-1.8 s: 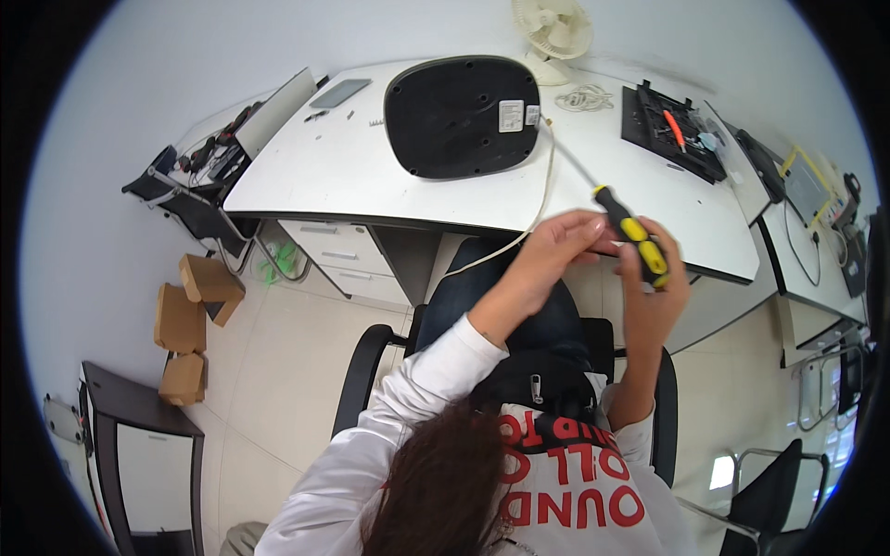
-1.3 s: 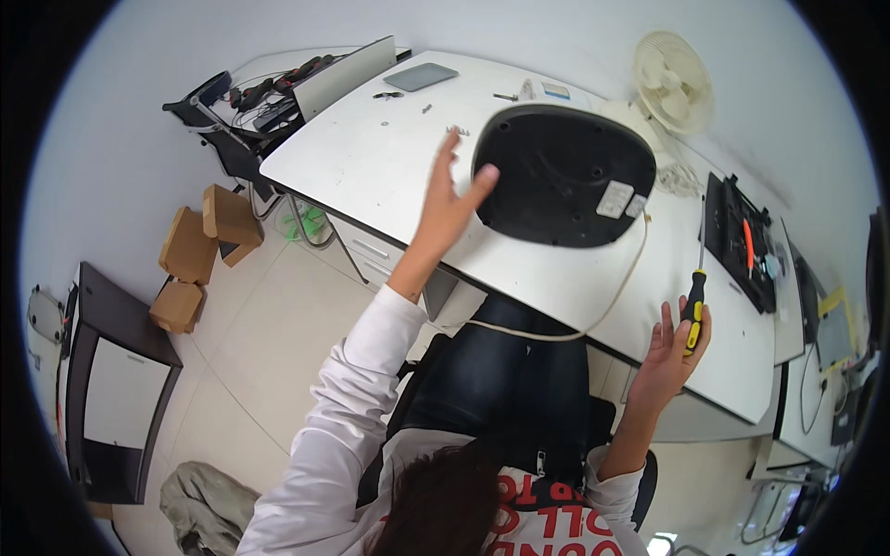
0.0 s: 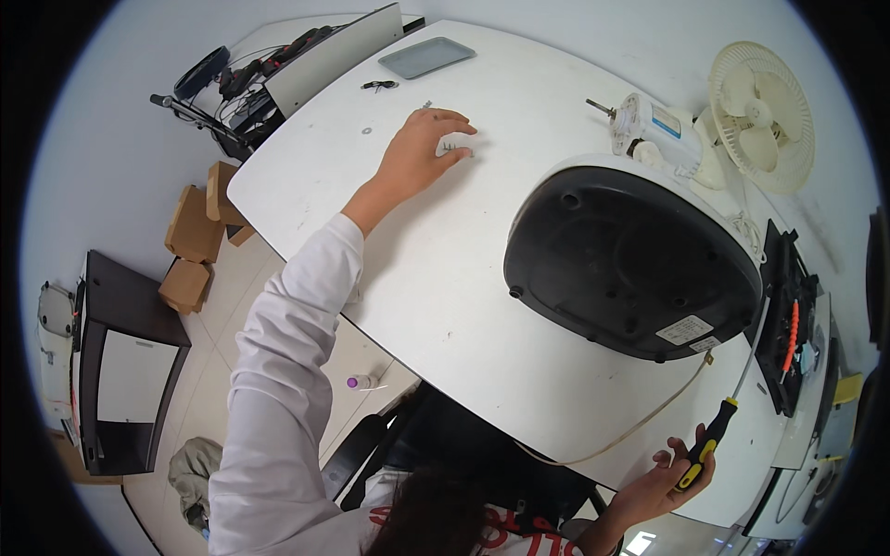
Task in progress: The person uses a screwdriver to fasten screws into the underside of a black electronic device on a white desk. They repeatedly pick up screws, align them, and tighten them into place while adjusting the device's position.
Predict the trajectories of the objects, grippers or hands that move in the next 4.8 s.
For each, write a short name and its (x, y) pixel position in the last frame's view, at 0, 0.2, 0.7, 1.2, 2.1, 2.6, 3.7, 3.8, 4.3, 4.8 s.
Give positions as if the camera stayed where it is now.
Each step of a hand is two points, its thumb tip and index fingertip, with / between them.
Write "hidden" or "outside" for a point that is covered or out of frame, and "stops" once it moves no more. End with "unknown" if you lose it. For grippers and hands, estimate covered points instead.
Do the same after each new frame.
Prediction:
black and yellow screwdriver: (720, 420) (721, 421) (720, 461) (642, 470) (612, 485) (616, 500) (671, 498) (668, 498) (671, 494) (666, 507)
fan body with black oval base: (630, 261) (630, 261) (630, 261) (630, 261) (630, 261) (630, 261) (650, 237) stops
small silver screw: (469, 150) (470, 148) (480, 132) (555, 307) (522, 343) (553, 364) (677, 477) (671, 484) (673, 506) (655, 548)
left hand: (466, 151)/(471, 130) (465, 155)/(467, 140) (469, 131)/(477, 136) (526, 281)/(546, 290) (509, 311)/(513, 316) (532, 314)/(559, 325) (570, 275)/(546, 220) (568, 273)/(546, 219) (563, 265)/(539, 211) (564, 264)/(540, 211)
right hand: (690, 460)/(709, 445) (691, 461)/(708, 448) (676, 514)/(705, 493) (657, 517)/(663, 493) (620, 545)/(649, 500) (603, 545)/(644, 532) (650, 526)/(683, 513) (648, 524)/(681, 512) (652, 518)/(683, 504) (646, 518)/(680, 518)

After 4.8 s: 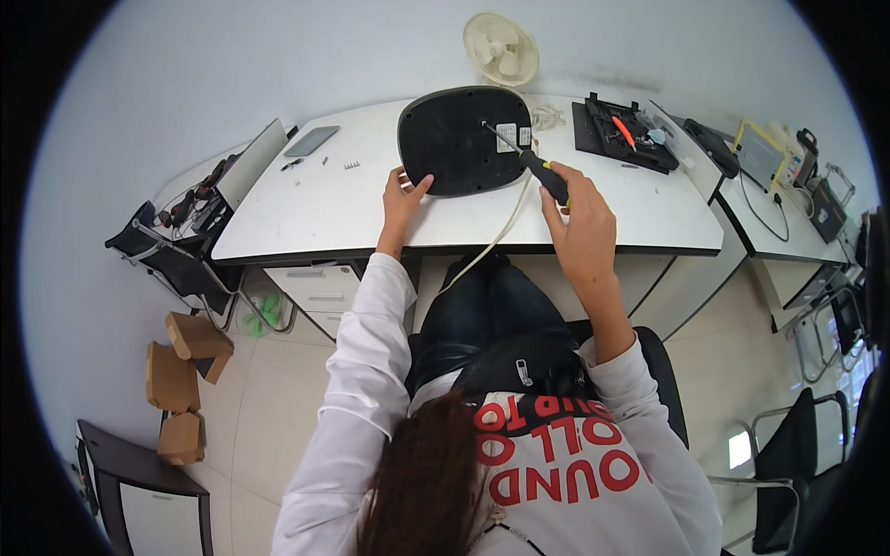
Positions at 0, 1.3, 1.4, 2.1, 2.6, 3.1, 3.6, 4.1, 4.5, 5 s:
black and yellow screwdriver: (537, 167) (518, 158) (519, 157) (524, 162) stops
left hand: (431, 176)/(408, 168) (429, 177)/(403, 166) (426, 177)/(399, 165) (514, 159)/(543, 162) stops
right hand: (546, 190)/(557, 166) (525, 186)/(538, 156) (524, 183)/(541, 156) (540, 201)/(556, 168) (533, 198)/(563, 189) (541, 191)/(568, 190) (537, 195)/(563, 185) (536, 201)/(557, 183) (543, 185)/(568, 189) (543, 190)/(568, 189)

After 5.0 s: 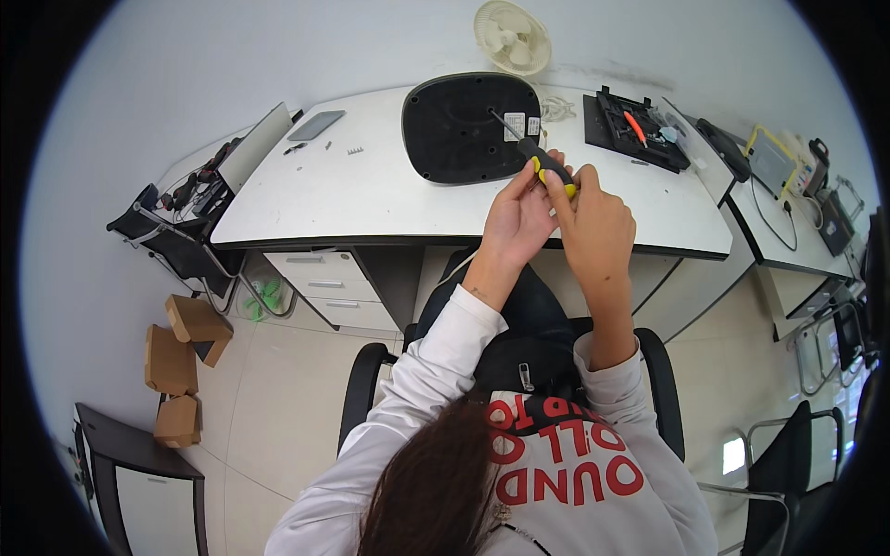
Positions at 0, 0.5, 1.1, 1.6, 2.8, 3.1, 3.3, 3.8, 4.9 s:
black and yellow screwdriver: (533, 153) (533, 153) (530, 155) (524, 155) stops
left hand: (517, 152)/(550, 155) (520, 160)/(550, 157) (520, 165)/(548, 153) (518, 169)/(541, 148) (506, 159)/(540, 149) (505, 162)/(537, 154) (507, 162)/(537, 156) (500, 159)/(528, 174) (502, 158)/(532, 153)
right hand: (550, 182)/(576, 182) (558, 181)/(577, 198) (544, 190)/(570, 193) (536, 198)/(557, 175) (531, 199)/(552, 180) (526, 186)/(559, 198) (531, 180)/(556, 202) (539, 176)/(514, 207) (549, 173)/(523, 189)

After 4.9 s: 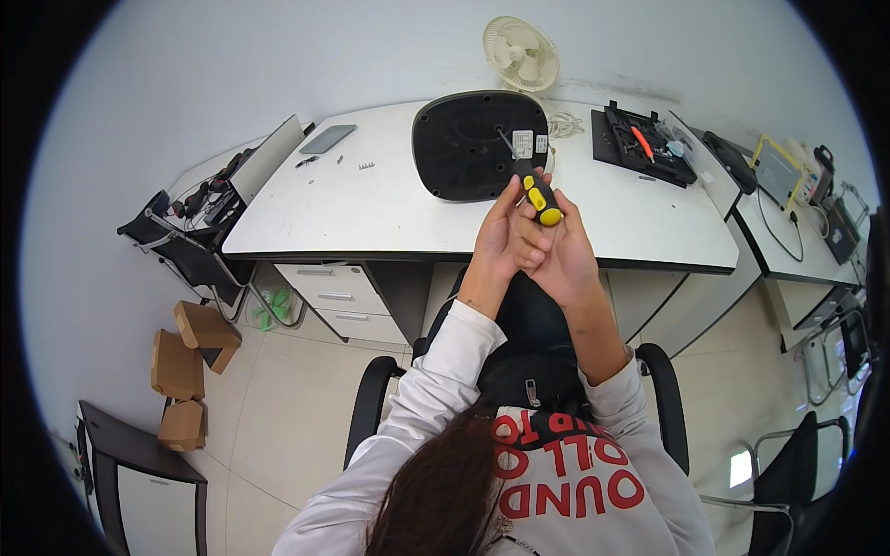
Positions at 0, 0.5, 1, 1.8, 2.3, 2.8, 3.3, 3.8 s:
right hand: (557, 191)/(531, 207) (554, 188)/(519, 194) (541, 217)/(540, 186) (548, 213)/(567, 192) (548, 209)/(564, 189) (539, 214)/(555, 184) (533, 224)/(535, 190) (528, 214)/(534, 181)

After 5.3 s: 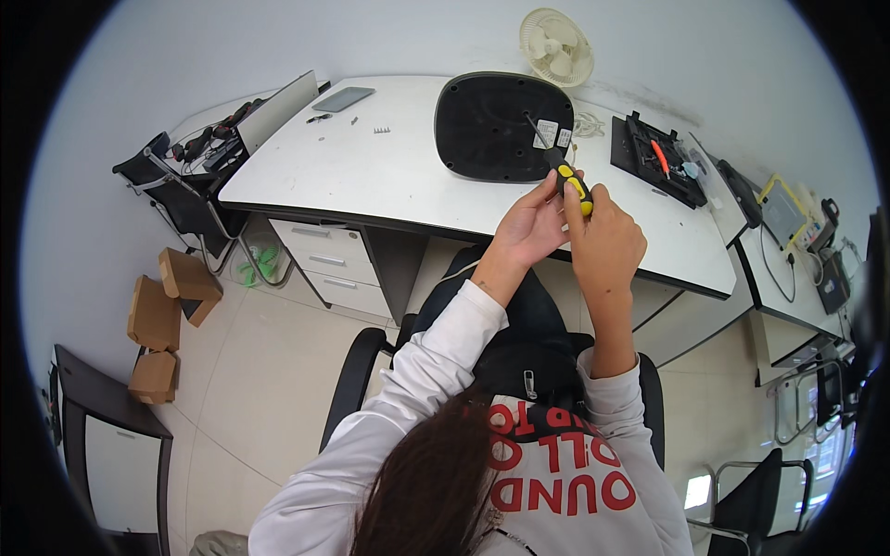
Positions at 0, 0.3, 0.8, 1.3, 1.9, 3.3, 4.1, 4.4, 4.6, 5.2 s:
black and yellow screwdriver: (559, 164) (556, 169) (557, 156) (571, 142) (589, 143) (598, 133) (578, 148) (587, 161) (587, 161) (577, 158)
left hand: (549, 170)/(577, 171) (550, 169)/(573, 174) (490, 148)/(480, 146) (479, 143)/(460, 131) (480, 145)/(465, 130) (479, 146)/(461, 130) (474, 146)/(454, 132) (472, 145)/(456, 131) stops
right hand: (565, 196)/(595, 202) (561, 212)/(583, 174) (578, 208)/(577, 166) (589, 180)/(595, 150) (621, 183)/(609, 143) (630, 161)/(619, 128) (590, 176)/(598, 156) (589, 188)/(600, 159) (589, 197)/(592, 169) (576, 202)/(584, 172)

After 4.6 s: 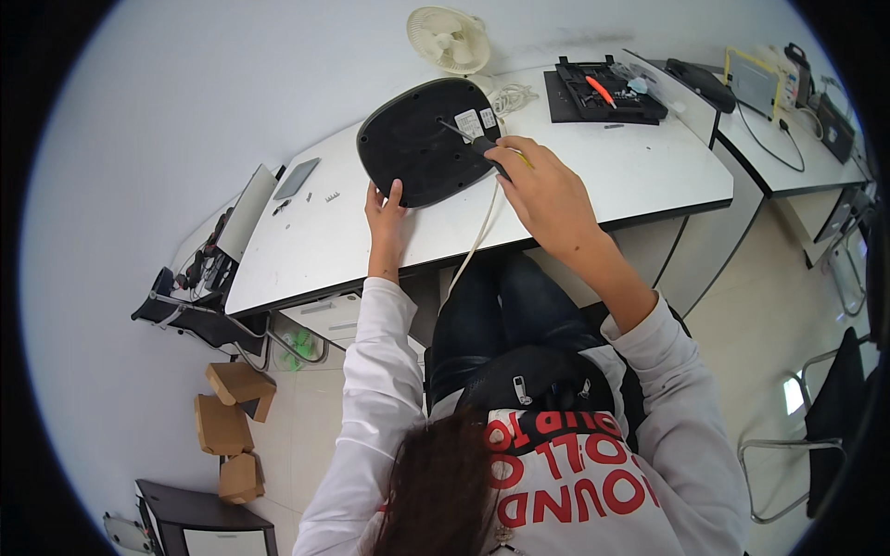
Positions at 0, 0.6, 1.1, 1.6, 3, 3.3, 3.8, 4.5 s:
black and yellow screwdriver: (487, 147) (477, 150) (475, 148) (470, 144) (455, 139) (465, 134) (473, 136) (585, 145)
left hand: (399, 179)/(387, 173) (397, 181)/(386, 174) (395, 181)/(383, 173) (399, 182)/(386, 174) (410, 177)/(390, 166) (410, 176)/(392, 167) (364, 188)/(364, 184) (339, 207)/(334, 198)
right hand: (510, 181)/(495, 153) (501, 192)/(489, 160) (501, 187)/(483, 147) (488, 183)/(477, 153) (484, 153)/(452, 112) (489, 146)/(469, 101) (498, 151)/(500, 118) (612, 136)/(599, 130)

